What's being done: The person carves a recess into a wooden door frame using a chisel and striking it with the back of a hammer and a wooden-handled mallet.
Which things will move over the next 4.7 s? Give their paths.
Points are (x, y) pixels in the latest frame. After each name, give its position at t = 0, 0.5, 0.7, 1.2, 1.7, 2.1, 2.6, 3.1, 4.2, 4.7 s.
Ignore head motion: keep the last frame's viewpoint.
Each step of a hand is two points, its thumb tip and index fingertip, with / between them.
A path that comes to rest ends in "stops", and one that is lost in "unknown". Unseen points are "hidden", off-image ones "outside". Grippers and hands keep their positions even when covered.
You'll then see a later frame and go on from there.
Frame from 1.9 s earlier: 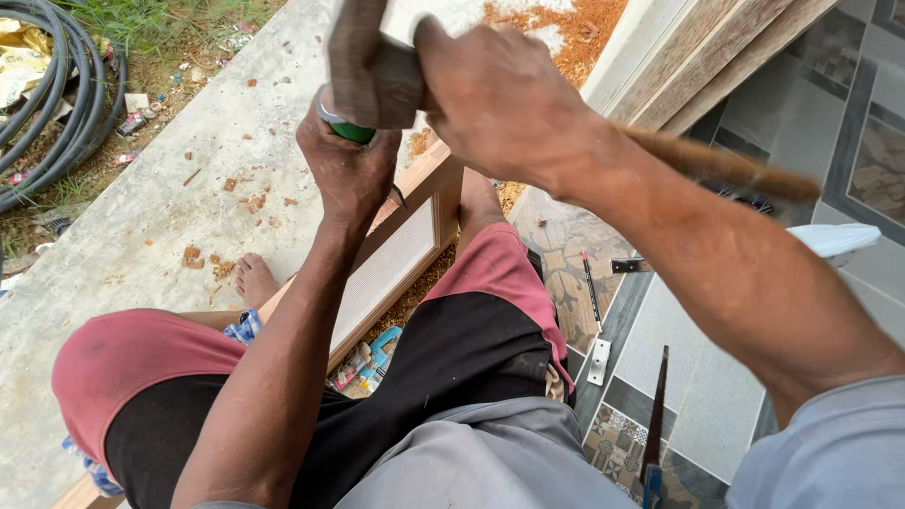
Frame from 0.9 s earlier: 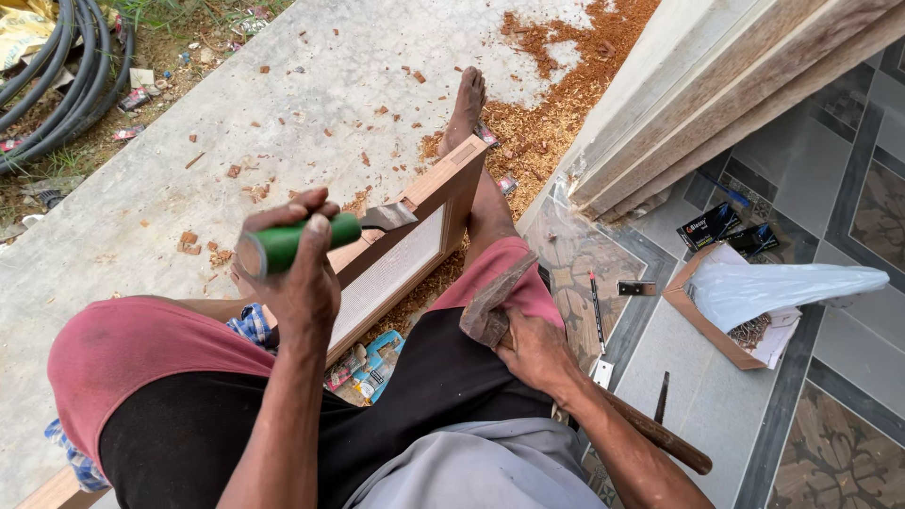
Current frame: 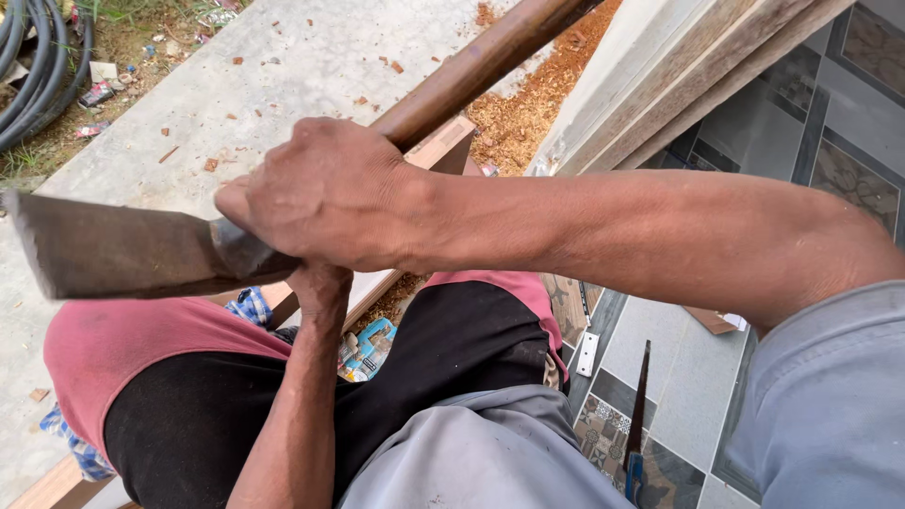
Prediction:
green-handled chisel: hidden hidden (367, 169) (333, 181) (331, 158) (355, 199) (363, 163) (370, 164) (407, 98) (348, 162)
wooden-handled adze hammer: (290, 226) (344, 181) (495, 164) (507, 303) (505, 298) (503, 297) (504, 297) (506, 298) (466, 52) (522, 127)
left hand: (341, 223)/(319, 212) (362, 197)/(340, 187) (397, 157)/(388, 149) (320, 149)/(293, 141) (310, 130)/(282, 124) (356, 163)/(339, 154) (357, 128)/(336, 128) (362, 129)/(343, 132) (439, 84)/(413, 75) (381, 136)/(371, 136)
right hand: (275, 209)/(263, 186) (353, 176)/(350, 154) (487, 193)/(498, 168) (498, 319)/(511, 296) (496, 319)/(508, 296) (499, 321)/(512, 295) (498, 320)/(512, 296) (498, 318)/(510, 294) (475, 68)/(481, 37) (513, 153)/(526, 116)

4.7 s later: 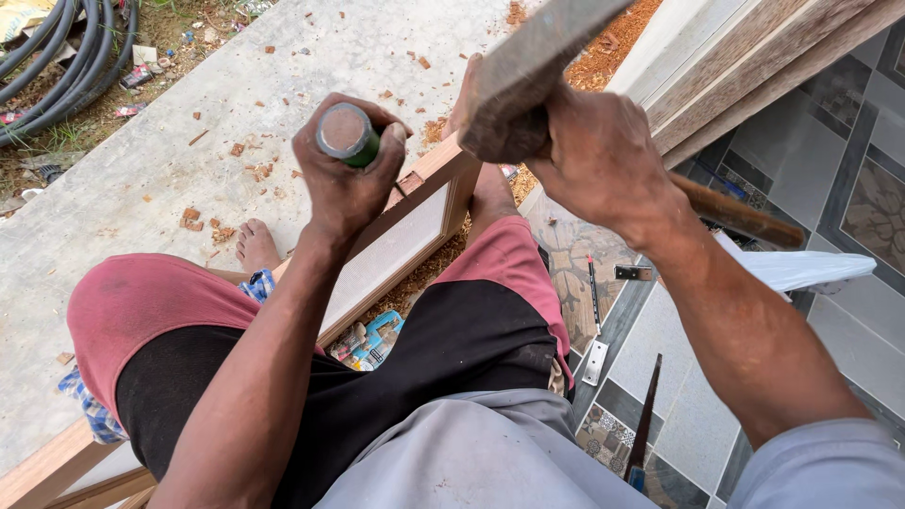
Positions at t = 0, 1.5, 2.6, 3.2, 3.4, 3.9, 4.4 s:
green-handled chisel: (359, 147) (424, 122) (442, 130) (446, 134) (444, 139) (434, 147) (394, 125)
wooden-handled adze hammer: (534, 119) (507, 305) (507, 304) (533, 43) (545, 51) (529, 64) (530, 242)
left hand: (392, 123)/(383, 122) (467, 89)/(464, 66) (485, 99)/(482, 63) (491, 102)/(490, 79) (488, 109)/(483, 87) (480, 109)/(473, 91) (429, 77)/(418, 65)
right hand: (524, 145)/(539, 108) (499, 326)/(510, 291) (499, 327)/(509, 291) (542, 73)/(562, 26) (540, 81)/(558, 40) (533, 101)/(552, 69) (516, 268)/(534, 236)

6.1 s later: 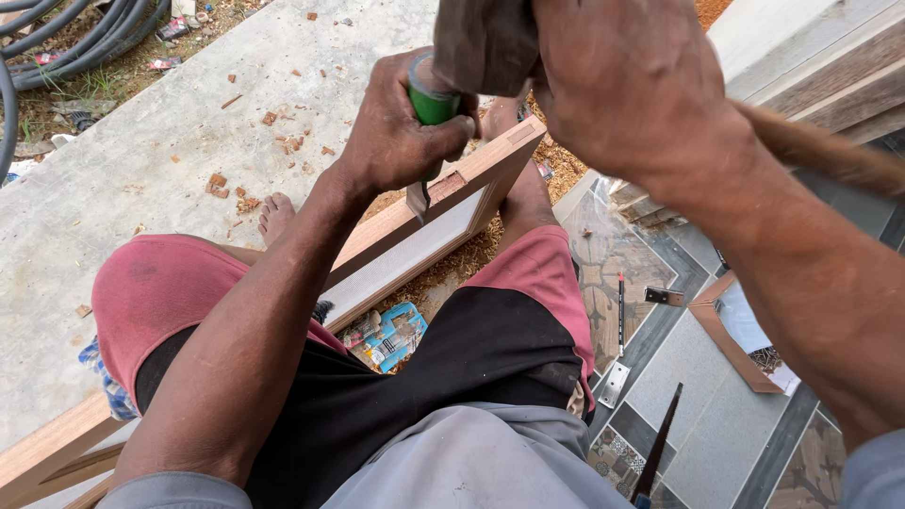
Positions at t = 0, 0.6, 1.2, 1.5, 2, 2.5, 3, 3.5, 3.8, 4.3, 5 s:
green-handled chisel: (430, 127) (492, 133) (503, 144) (499, 144) (504, 148) (502, 151) (499, 156) (489, 157) (455, 133) (440, 119) (490, 149)
wooden-handled adze hammer: hidden (580, 277) (559, 302) (558, 301) (695, 115) (680, 137) (678, 138) (618, 73) (594, 130) (533, 267) (530, 273)
left hand: (469, 121)/(467, 110) (544, 109)/(542, 92) (557, 115)/(557, 81) (553, 119)/(553, 84) (553, 128)/(554, 98) (550, 129)/(549, 102) (544, 136)/(544, 117) (539, 131)/(537, 113) (499, 99)/(496, 86) (490, 79)/(488, 66) (547, 113)/(546, 86)

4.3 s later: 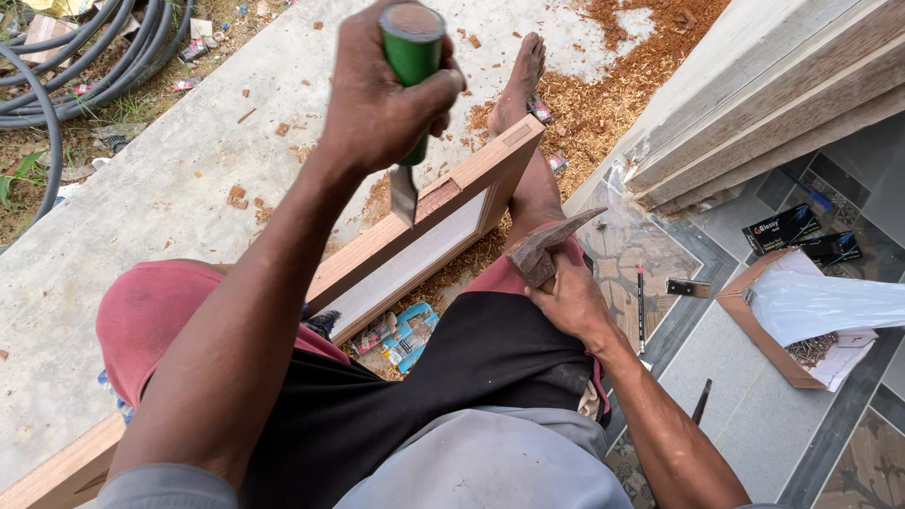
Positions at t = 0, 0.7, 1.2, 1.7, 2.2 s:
green-handled chisel: (410, 124) (477, 147) (482, 140) (477, 148) (469, 147)
wooden-handled adze hammer: (543, 263) (539, 270) (610, 46) (577, 54) (574, 64)
left hand: (459, 75)/(454, 62) (534, 102)/(531, 73) (538, 98)/(535, 80) (528, 109)/(532, 83) (518, 116)/(522, 88)
right hand: (527, 287)/(547, 251) (526, 294)/(547, 258) (597, 71)/(623, 38) (594, 74)/(606, 57) (570, 95)/(595, 59)

